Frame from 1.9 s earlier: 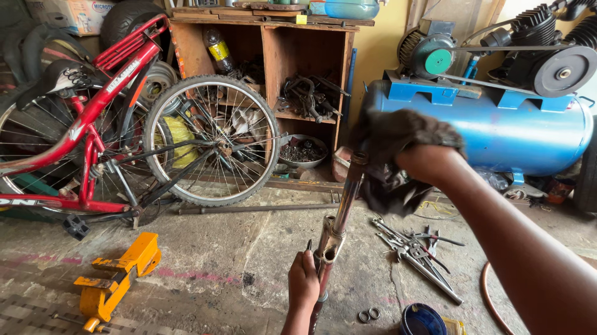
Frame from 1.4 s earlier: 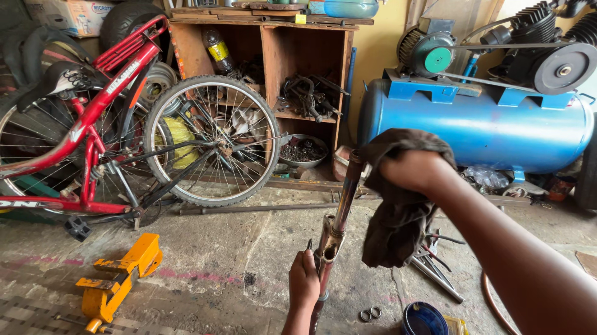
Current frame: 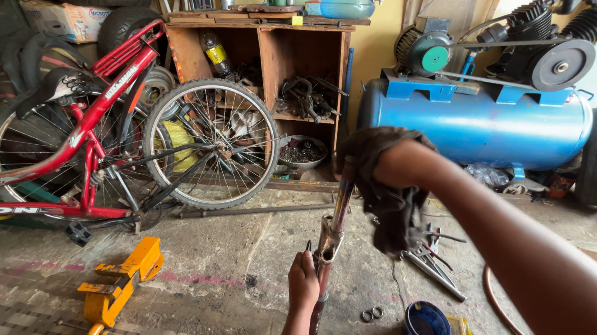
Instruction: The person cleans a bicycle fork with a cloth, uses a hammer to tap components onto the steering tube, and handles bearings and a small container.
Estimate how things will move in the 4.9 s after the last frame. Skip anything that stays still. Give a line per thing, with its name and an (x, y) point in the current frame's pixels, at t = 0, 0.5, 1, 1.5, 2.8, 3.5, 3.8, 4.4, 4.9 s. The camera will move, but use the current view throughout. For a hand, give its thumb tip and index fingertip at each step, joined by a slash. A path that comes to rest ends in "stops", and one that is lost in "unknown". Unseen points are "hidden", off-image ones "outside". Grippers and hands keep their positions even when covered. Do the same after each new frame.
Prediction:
dark cloth rag: (392, 191) (387, 170) (389, 178) (406, 184) (414, 189) (397, 173) (403, 175) (376, 177) (401, 188)
right hand: (374, 164)/(375, 166) (389, 146)/(387, 147) (382, 159)/(371, 159) (371, 160)/(388, 167) (375, 149)/(369, 137) (389, 149)/(383, 148) (377, 141)/(382, 139) (374, 155)/(368, 155) (359, 153)/(384, 161)

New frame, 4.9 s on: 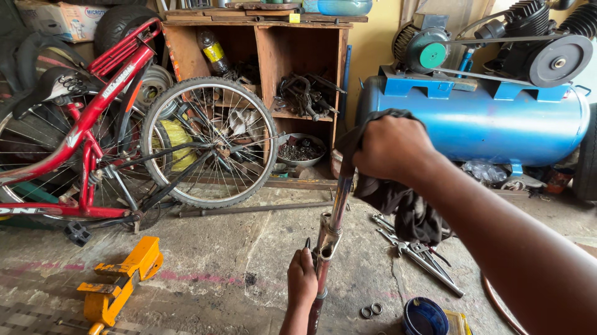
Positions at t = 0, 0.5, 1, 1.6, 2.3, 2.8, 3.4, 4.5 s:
dark cloth rag: (401, 184) (373, 177) (393, 192) (373, 288) (373, 288) (373, 288) (360, 326) (445, 232)
metal bearing ring: hidden hidden hidden (344, 147) (343, 150) (341, 135) hidden (332, 135)
right hand: (358, 150)/(384, 158) (374, 155)/(369, 156) (357, 152)/(376, 155) (374, 232)/(372, 232) (399, 121)/(383, 135) (388, 178)/(382, 183) (369, 321)/outside (444, 239)/(435, 208)

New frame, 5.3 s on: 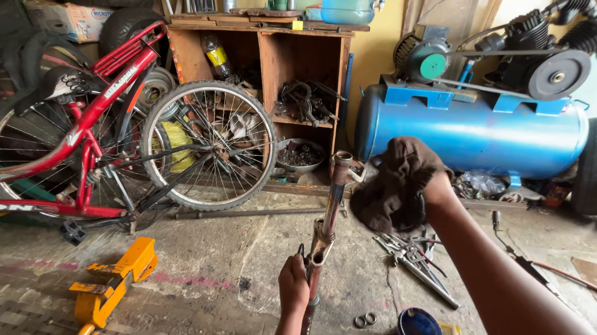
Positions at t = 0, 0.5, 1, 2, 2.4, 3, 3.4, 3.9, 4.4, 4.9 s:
bicycle suspension fork: (322, 248) (322, 247) (324, 249) (323, 245) (307, 248) (305, 247) (308, 247) (303, 242) (296, 239) (317, 252)
dark cloth rag: (396, 186) (387, 204) (358, 175) (406, 182) (382, 280) (415, 208) outside outside stops
metal bearing ring: (342, 157) (353, 157) hidden hidden hidden (353, 330) stops
metal bearing ring: (370, 318) (370, 318) (370, 318) (370, 318) (370, 318) (370, 318) (370, 318) (370, 318) (370, 314) (375, 188)
left hand: (298, 256)/(306, 269) (299, 256)/(308, 267) (299, 257)/(310, 271) (301, 255)/(307, 266) (286, 254)/(295, 264) (285, 251)/(296, 264) (287, 252)/(298, 264) (284, 244)/(293, 259) (283, 243)/(291, 252) (303, 259)/(299, 267)
right hand: (394, 155)/(387, 148) (363, 170)/(371, 168) (341, 164)/(333, 156) (378, 154)/(358, 142) (370, 254)/(370, 251) (418, 166)/(410, 164) outside (372, 319)/(377, 310) (368, 307)/(374, 302) (379, 196)/(377, 188)

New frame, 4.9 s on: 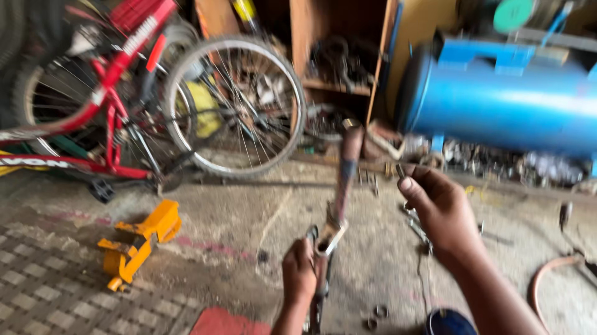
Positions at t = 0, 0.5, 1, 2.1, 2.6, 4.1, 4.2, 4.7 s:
bicycle suspension fork: (329, 238) (327, 237) (339, 242) (270, 201) (277, 218) (293, 216) (295, 219) (314, 231)
steel claw hammer: (422, 236) (422, 236) (422, 236) (450, 251) (431, 230) (385, 192) (387, 190) (386, 207)
metal bearing ring: (403, 171) (347, 138) (352, 223) (250, 190) (265, 208) (288, 199) (291, 201) (316, 210)
left hand: (313, 244)/(309, 251) (299, 245)/(307, 255) (310, 246)/(317, 259) (269, 211)/(277, 218) (272, 233)/(274, 236) (292, 226)/(290, 220) (301, 244)/(293, 230) (323, 250)/(303, 212)
right hand: (402, 183)/(403, 173) (342, 147)/(345, 125) (384, 204)/(388, 189) (450, 272)/(454, 264) (429, 238)/(433, 229) (380, 203)/(388, 202) (382, 198)/(387, 189) (390, 214)/(374, 187)

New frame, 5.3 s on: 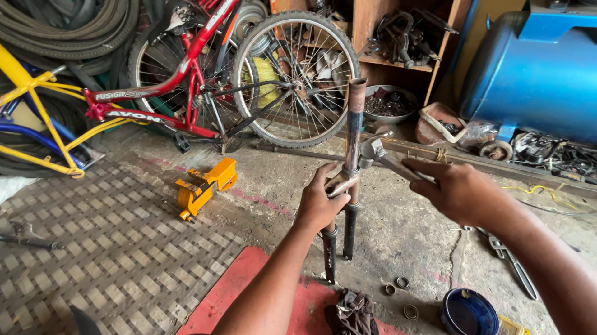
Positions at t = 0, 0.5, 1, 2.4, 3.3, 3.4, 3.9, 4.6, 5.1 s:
steel claw hammer: (403, 170) (399, 174) (381, 170) (416, 160) (419, 143) (399, 173) (380, 187) (367, 185) (401, 173)
left hand: (345, 198)/(333, 164) (347, 204)/(328, 179) (340, 218)/(329, 206) (342, 220)/(330, 209) stops
right hand: (410, 183)/(402, 156) (405, 185)/(403, 160) (392, 192)/(390, 160) (407, 184)/(414, 162) (405, 164)/(408, 164) (407, 184)/(412, 180) (388, 202)/(381, 178) (371, 196)/(362, 168) (400, 195)/(396, 164)

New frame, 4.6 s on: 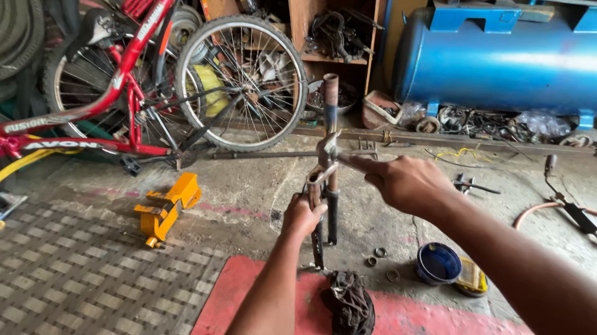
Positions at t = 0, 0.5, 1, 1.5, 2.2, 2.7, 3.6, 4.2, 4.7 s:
bicycle suspension fork: (323, 175) (322, 175) (323, 145) (363, 143) (345, 111) (354, 99) (338, 108) (332, 101) (330, 102)
steel claw hammer: (356, 163) (382, 148) (423, 143) (475, 77) (423, 128) (411, 148) (470, 9) outside outside
metal bearing ring: hidden (328, 161) (327, 119) (371, 113) (348, 80) (355, 56) (347, 69) (339, 64) (332, 67)
left hand: (325, 207)/(312, 200) (326, 208)/(313, 200) (334, 171)/(323, 175) (326, 138)/(338, 153) (325, 138)/(310, 136) (345, 115)/(333, 108) (322, 156)/(302, 162) (315, 156)/(300, 156) (306, 152)/(301, 154)
right hand: (362, 171)/(348, 149) (386, 166)/(375, 141) (418, 156)/(423, 135) (454, 91)/(465, 106) (410, 130)/(400, 126) (386, 149)/(386, 143) (458, 28)/outside (382, 38)/(378, 2) (417, 11)/outside

